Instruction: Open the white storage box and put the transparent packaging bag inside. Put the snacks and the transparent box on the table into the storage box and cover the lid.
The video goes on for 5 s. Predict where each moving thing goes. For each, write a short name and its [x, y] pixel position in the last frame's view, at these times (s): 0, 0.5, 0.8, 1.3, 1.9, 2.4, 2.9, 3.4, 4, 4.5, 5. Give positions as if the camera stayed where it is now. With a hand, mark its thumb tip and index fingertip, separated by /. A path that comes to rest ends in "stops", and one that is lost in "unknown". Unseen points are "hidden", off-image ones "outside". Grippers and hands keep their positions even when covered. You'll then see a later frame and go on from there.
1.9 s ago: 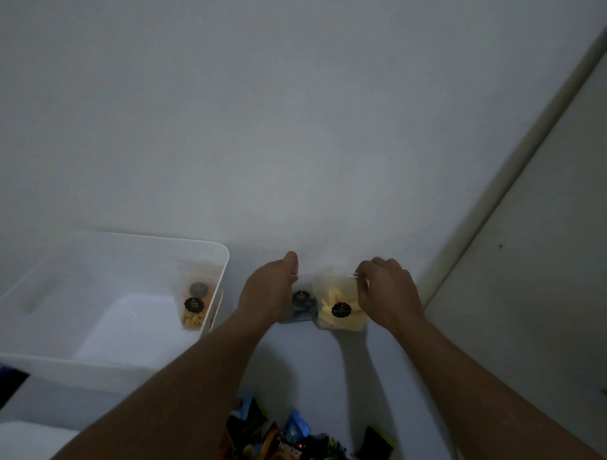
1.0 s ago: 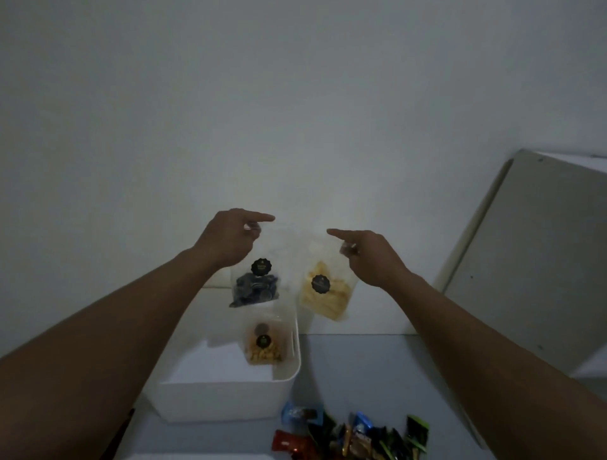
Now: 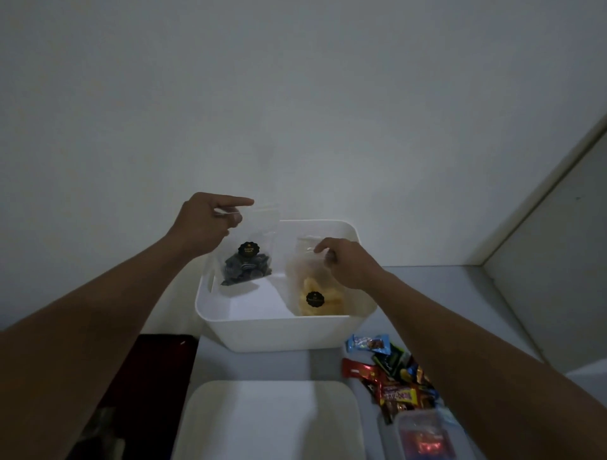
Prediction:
clear bag of dark snacks: [249, 248] [261, 254] [269, 258] [287, 262] [305, 243] [326, 295] [327, 301] [327, 292] stops
clear bag of yellow snacks: [316, 289] [319, 280] [321, 285] [327, 280] stops
clear box with blue and red wafers: [424, 438] [424, 438] [424, 438] [424, 438] [424, 438] [424, 438] [424, 438] [424, 438] [424, 438] [416, 459] [462, 432]
left hand: [239, 215]/[251, 199] [250, 221]/[262, 207] [264, 229]/[276, 214] [295, 224]/[311, 210] [303, 212]/[320, 198] [322, 263]/[327, 258] [317, 265]/[323, 266] [349, 268]/[342, 259] [444, 454]/[417, 411] outside outside/[472, 435]
right hand: [332, 260]/[317, 252] [337, 245]/[328, 238] [334, 250]/[332, 237] [354, 256]/[367, 239] [356, 250]/[364, 236] [363, 238]/[358, 241] [351, 252]/[365, 240] [384, 271]/[390, 256] [472, 449]/[458, 401] outside/[479, 446] outside/[540, 448]

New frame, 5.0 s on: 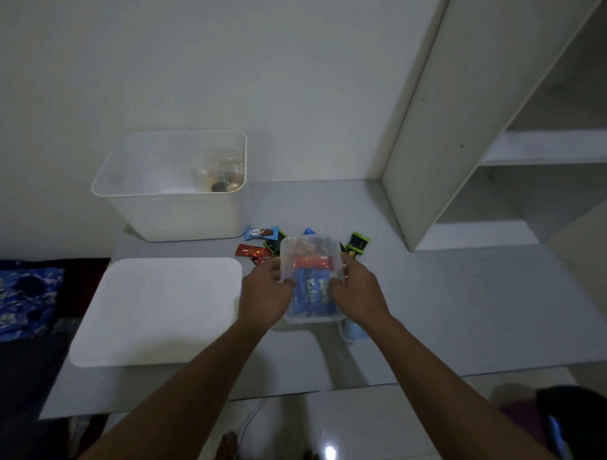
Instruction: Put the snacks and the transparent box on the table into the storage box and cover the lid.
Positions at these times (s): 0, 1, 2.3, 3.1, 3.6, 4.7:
clear box with blue and red wafers: [311, 281] [353, 295] [152, 150] [165, 188] [166, 193] [166, 187]
clear box with light blue packets: [353, 329] [353, 320] [158, 177] [174, 215] [177, 222] hidden
left hand: [292, 277]/[288, 261] [343, 290]/[337, 256] [112, 133]/[109, 110] [142, 169]/[132, 155] [144, 184]/[139, 168] [253, 221]/[249, 216]
right hand: [337, 282]/[327, 262] [377, 291]/[386, 256] [152, 133]/[169, 109] [167, 182]/[183, 160] [163, 193]/[179, 160] [277, 198]/[280, 184]

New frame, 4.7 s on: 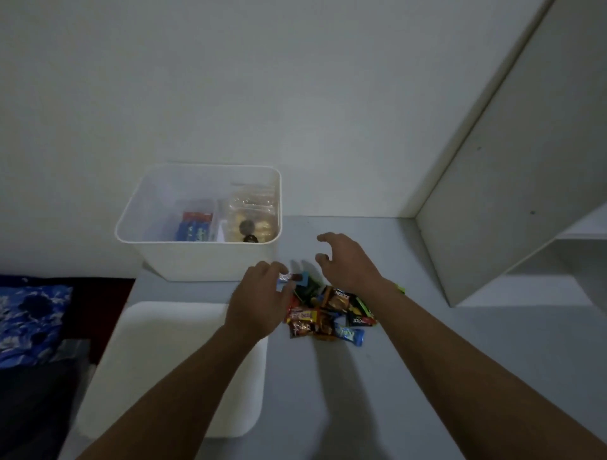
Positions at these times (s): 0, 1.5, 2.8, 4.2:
handful of blue and brown snack packets: [341, 302] [337, 227] hidden hidden
handful of orange and brown snack packets: [303, 321] [309, 259] hidden hidden
handful of blue and red snack packets: hidden [336, 316] [336, 316] [344, 297]
left hand: [293, 282]/[286, 273] [311, 243]/[302, 247] [247, 209]/[245, 209] [326, 305]/[316, 286]
right hand: [318, 254]/[320, 235] [335, 228]/[345, 232] [258, 198]/[272, 187] [344, 295]/[353, 298]

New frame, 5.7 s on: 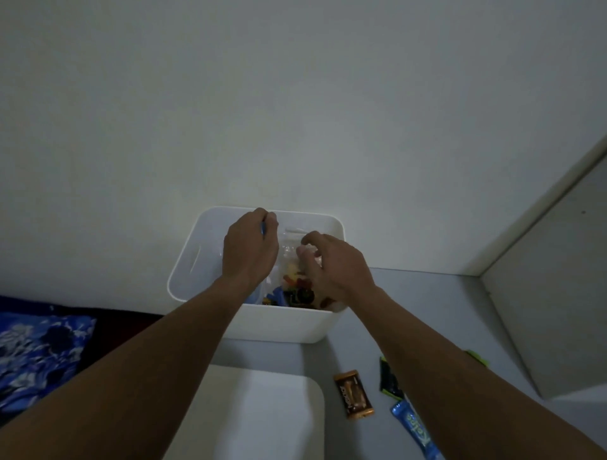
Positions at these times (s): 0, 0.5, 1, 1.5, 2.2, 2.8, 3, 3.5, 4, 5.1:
handful of red and light blue snack packets: [264, 230] [297, 295] [297, 295] [297, 295] [297, 295] [297, 295] hidden hidden hidden hidden
handful of blue, black and brown snack packets: [391, 398] [391, 398] [391, 398] [397, 401] [402, 401] [391, 369] [339, 304] [266, 245] [294, 289] [294, 289]
handful of black and green snack packets: [476, 359] [476, 359] [476, 359] [451, 391] [459, 400] [435, 334] [390, 281] [295, 287] hidden hidden
left hand: [269, 212]/[273, 223] [305, 239]/[305, 248] [398, 372]/[390, 363] [426, 427]/[402, 389] [414, 412]/[401, 390] [402, 360]/[388, 361] [349, 293]/[339, 294] [270, 230]/[263, 235] [320, 256]/[312, 260] [173, 453]/[158, 401]
right hand: [303, 245]/[304, 245] [334, 254]/[343, 243] [420, 331]/[427, 310] [430, 404]/[441, 369] [443, 390]/[453, 388] [426, 336]/[441, 339] [382, 287]/[397, 287] [302, 259]/[318, 246] [333, 258]/[344, 247] [277, 438]/[318, 401]

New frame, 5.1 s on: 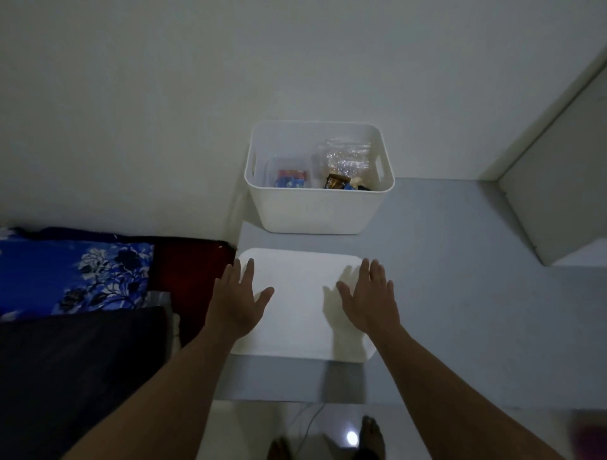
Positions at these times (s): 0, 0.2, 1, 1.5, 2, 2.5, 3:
white storage box lid: [302, 304] [299, 302] [306, 278] [311, 197] [317, 153] stops
left hand: [271, 288]/[248, 265] [267, 305]/[245, 274] [266, 279]/[245, 254] [254, 190]/[227, 170] [264, 142]/[255, 138] [278, 145]/[244, 137] [271, 138]/[243, 128]
right hand: [342, 280]/[369, 260] [334, 312]/[365, 286] [373, 280]/[385, 265] [400, 193]/[414, 184] [375, 149]/[391, 155] [371, 151]/[393, 139] [373, 135]/[399, 126]

